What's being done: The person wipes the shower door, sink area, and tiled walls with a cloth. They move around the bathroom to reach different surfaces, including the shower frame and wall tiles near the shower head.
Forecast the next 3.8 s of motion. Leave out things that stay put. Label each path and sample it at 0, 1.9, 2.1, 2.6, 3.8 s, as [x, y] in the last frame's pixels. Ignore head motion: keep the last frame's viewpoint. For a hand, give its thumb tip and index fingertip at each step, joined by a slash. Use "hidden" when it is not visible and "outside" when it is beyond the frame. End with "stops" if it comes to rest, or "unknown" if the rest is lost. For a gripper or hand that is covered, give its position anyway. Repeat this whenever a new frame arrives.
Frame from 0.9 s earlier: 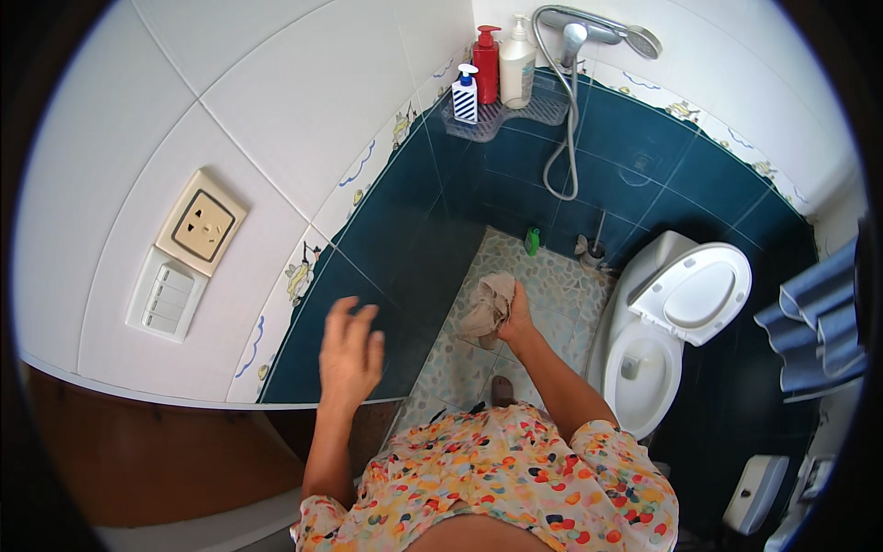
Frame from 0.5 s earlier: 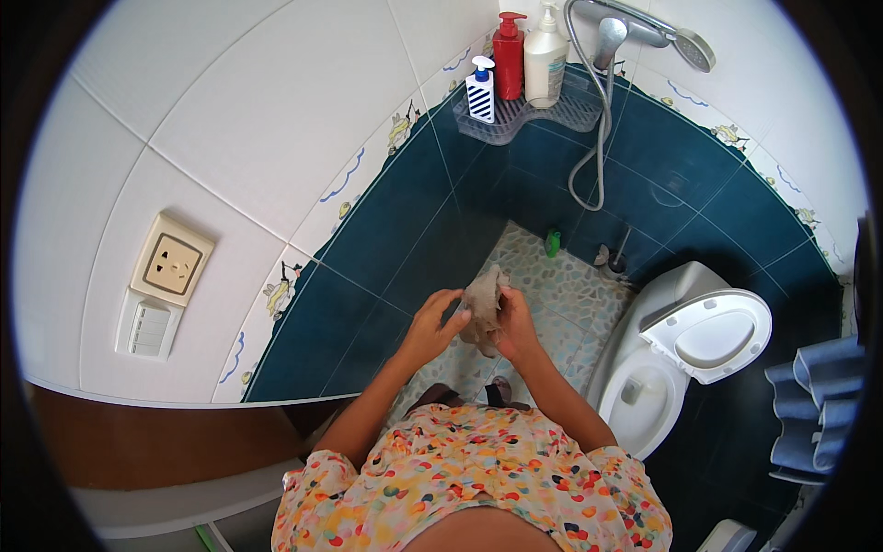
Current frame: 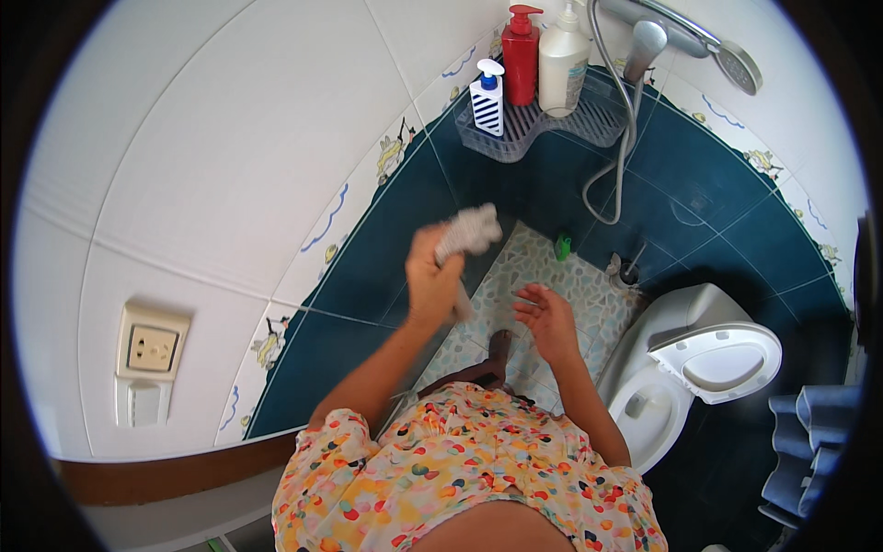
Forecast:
beige cleaning cloth: [466, 240] outside outside [741, 11] hidden
left hand: [455, 256]/[457, 232] outside outside [731, 22]/[735, 17] unknown
right hand: [544, 289]/[527, 285] [639, 252]/[635, 251] [647, 246]/[644, 247] [660, 232]/[656, 232] [668, 291]/[666, 291]

